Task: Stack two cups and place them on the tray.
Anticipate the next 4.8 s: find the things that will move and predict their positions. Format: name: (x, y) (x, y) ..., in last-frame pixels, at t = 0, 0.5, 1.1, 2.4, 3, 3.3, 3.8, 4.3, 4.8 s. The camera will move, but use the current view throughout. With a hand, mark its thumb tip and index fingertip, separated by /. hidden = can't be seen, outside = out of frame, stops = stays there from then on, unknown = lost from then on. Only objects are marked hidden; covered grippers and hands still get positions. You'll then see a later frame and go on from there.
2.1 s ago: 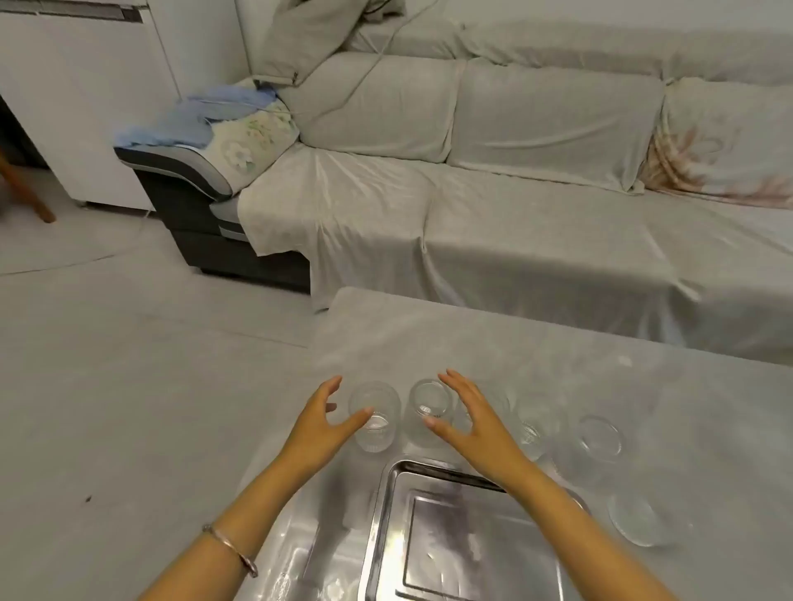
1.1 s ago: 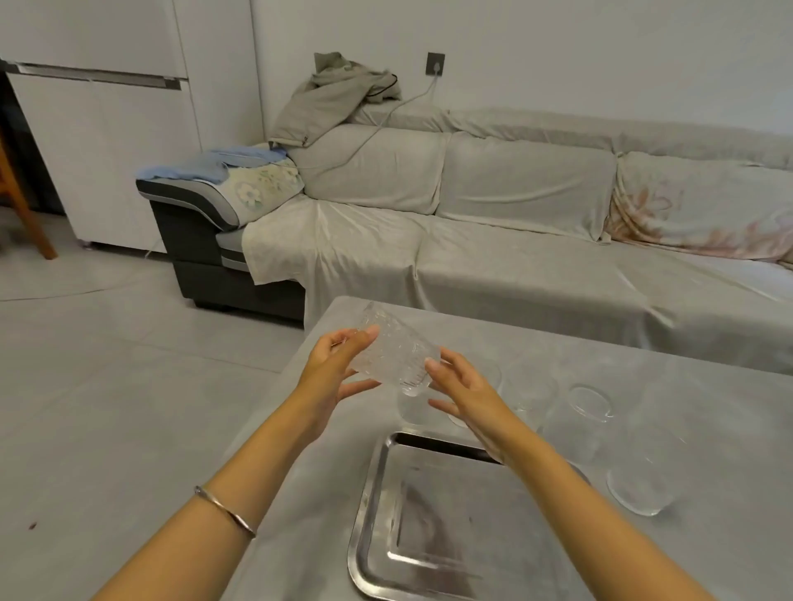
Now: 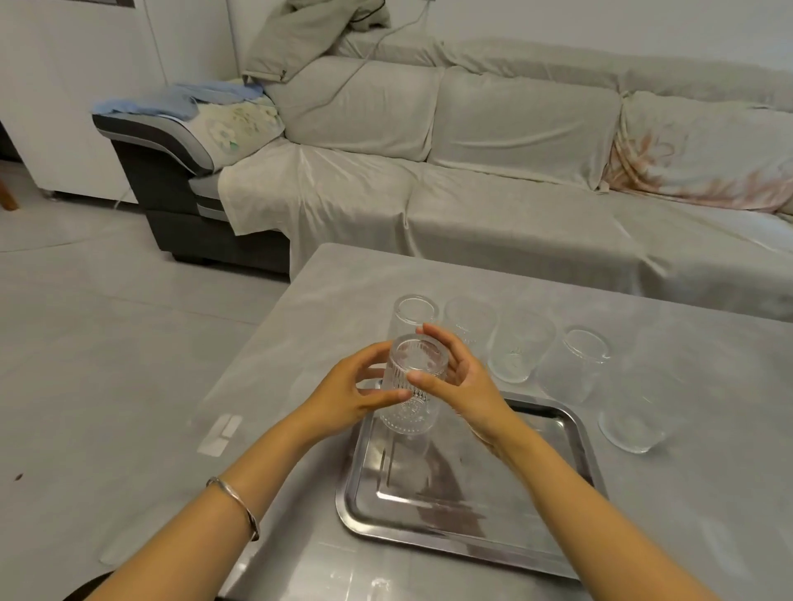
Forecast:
clear ribbed glass cup: (413, 383) (407, 395) (406, 397) (406, 399) (406, 399) (406, 399) (405, 396) (410, 395) (404, 410)
clear ribbed glass cup: (413, 318) (413, 318) (413, 318) (412, 309) (498, 314) (509, 367) (480, 411) stops
left hand: (415, 390)/(412, 340) (404, 406)/(401, 357) (391, 399)/(385, 351) (423, 303)/(414, 275) (512, 295)/(504, 261) (440, 328)/(441, 309) (419, 368)/(419, 362) (425, 366)/(427, 363) (420, 325)/(417, 312)
right hand: (406, 378)/(418, 327) (399, 398)/(410, 344) (416, 399)/(419, 356) (466, 312)/(468, 284) (479, 339)/(491, 285) (497, 385)/(513, 332) (463, 429)/(489, 374) (457, 433)/(485, 377) (516, 362)/(515, 330)

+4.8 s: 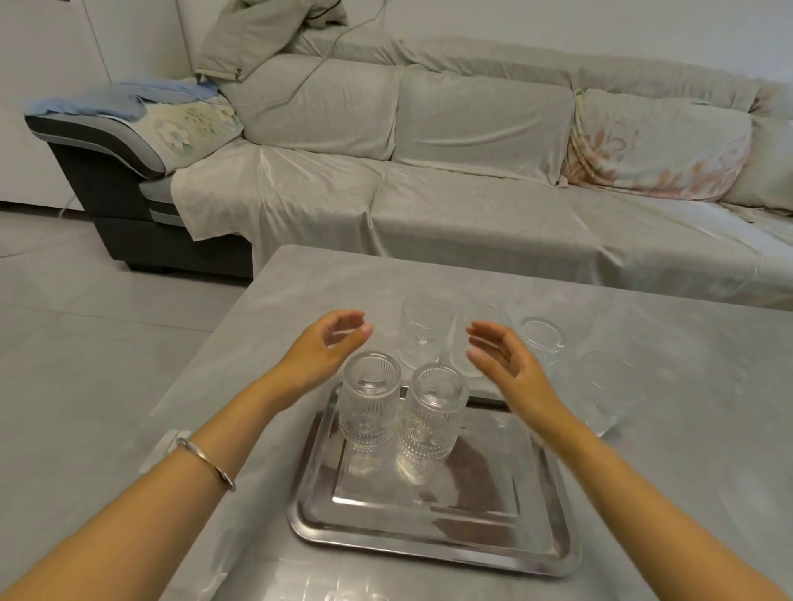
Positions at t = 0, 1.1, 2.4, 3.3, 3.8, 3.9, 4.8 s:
clear ribbed glass cup: (425, 331) (417, 300) (531, 397) (498, 419) stops
left hand: (370, 325)/(370, 311) (425, 286)/(404, 264) (449, 417)/(438, 359) (448, 413)/(437, 353) (451, 412)/(437, 352) (449, 411)/(438, 352) (506, 335)/(475, 288)
right hand: (466, 357)/(466, 325) (471, 329)/(485, 289) (522, 401)/(535, 338) (488, 425)/(493, 356) (490, 426)/(491, 360) (491, 423)/(492, 358) (538, 343)/(541, 313)

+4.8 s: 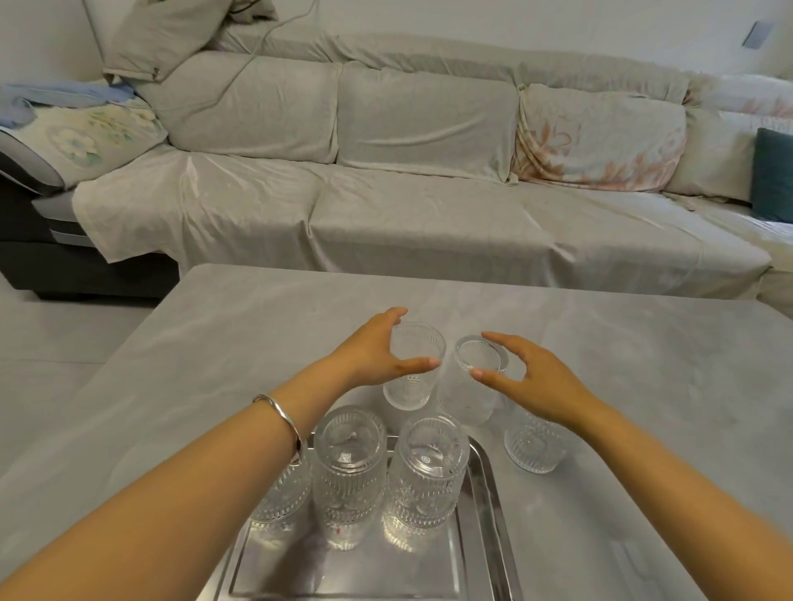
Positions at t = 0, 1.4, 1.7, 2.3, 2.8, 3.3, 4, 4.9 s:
clear ribbed glass cup: (413, 367) (349, 327) (251, 409) (242, 526) (258, 545) (261, 536) (257, 549) (257, 549)
left hand: (438, 362)/(406, 305) (253, 314)/(297, 307) (158, 471)/(226, 388) outside/(207, 509) outside/(233, 520) outside/(222, 509) (318, 379)/(320, 337) (475, 380)/(472, 345)
right hand: (473, 370)/(480, 329) (370, 336)/(373, 290) (216, 461)/(279, 323) (183, 591)/(207, 499) outside/(242, 501) outside/(243, 508) (439, 387)/(447, 339) (484, 385)/(484, 343)

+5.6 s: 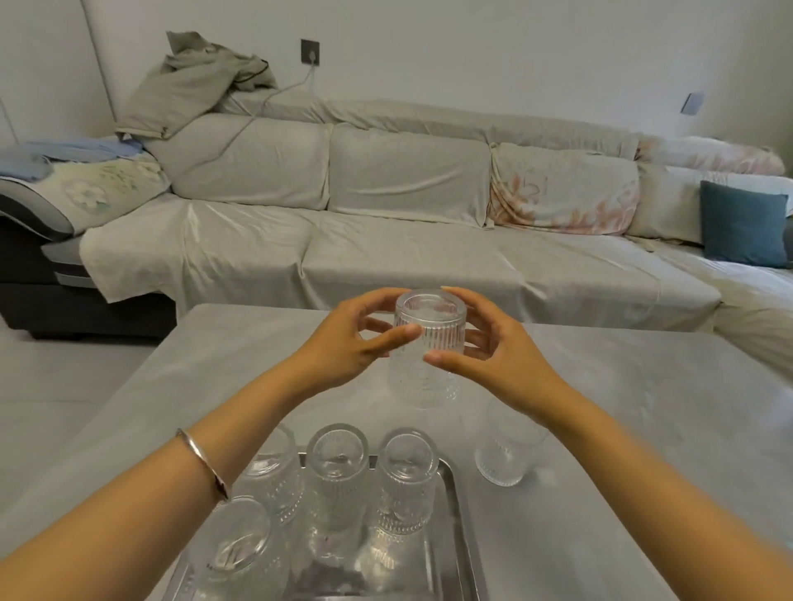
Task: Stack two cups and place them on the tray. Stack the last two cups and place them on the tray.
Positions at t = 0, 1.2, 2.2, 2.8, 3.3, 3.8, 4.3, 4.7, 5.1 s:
clear ribbed glass cup: (428, 346) (329, 565) stops
clear ribbed glass cup: (511, 444) (511, 444) (511, 444) (511, 444) (512, 440) (518, 421) (497, 418) (473, 518) (423, 565)
left hand: (422, 327)/(423, 295) (271, 503)/(275, 444) (277, 506)/(278, 443) (414, 419)/(407, 376) (532, 445)/(507, 385) (537, 414)/(505, 373) (458, 465)/(440, 385) (348, 517)/(343, 441) (346, 518)/(342, 444)
right hand: (428, 359)/(439, 290) outside/(341, 496) outside/(337, 495) (531, 438)/(547, 379) (542, 441)/(539, 421) (557, 428)/(527, 414) (535, 410)/(506, 384) (473, 526)/(483, 436) (408, 583)/(426, 479)

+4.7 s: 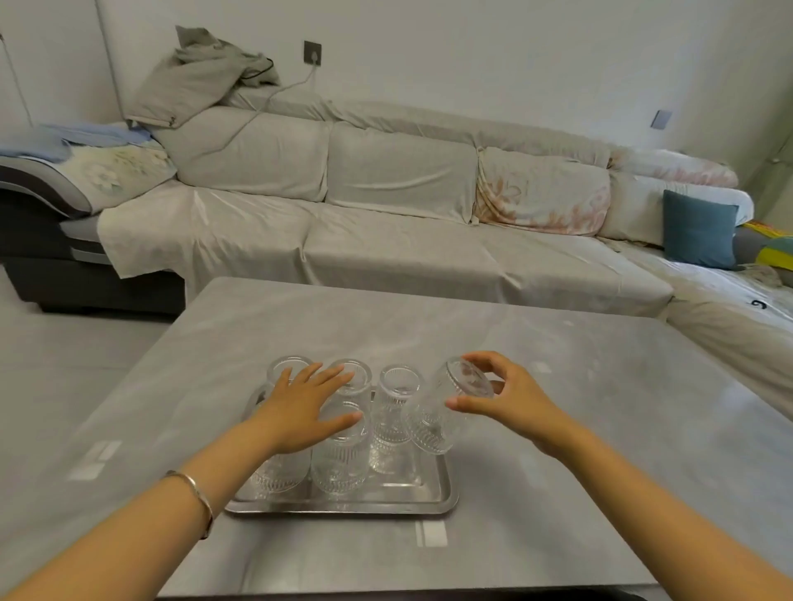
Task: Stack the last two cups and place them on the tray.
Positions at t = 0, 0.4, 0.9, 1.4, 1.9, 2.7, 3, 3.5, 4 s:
clear ribbed glass cup: (279, 463) (279, 463) (279, 463) (279, 463) (275, 442) (272, 457) stops
clear ribbed glass cup: (447, 404) (412, 443) (402, 450) (399, 451) (401, 449) (393, 458) stops
left hand: (358, 413)/(353, 368) (357, 415)/(351, 370) (356, 416)/(351, 371) (317, 427)/(293, 349) (283, 484)/(262, 379) (292, 467)/(265, 361) (331, 447)/(332, 370) stops
right hand: (447, 401)/(456, 356) (401, 449)/(415, 391) (385, 457)/(398, 395) (394, 454)/(418, 375) (392, 476)/(418, 380) (387, 462)/(425, 368) (360, 446)/(359, 379) (358, 442)/(355, 394) (358, 433)/(358, 385)

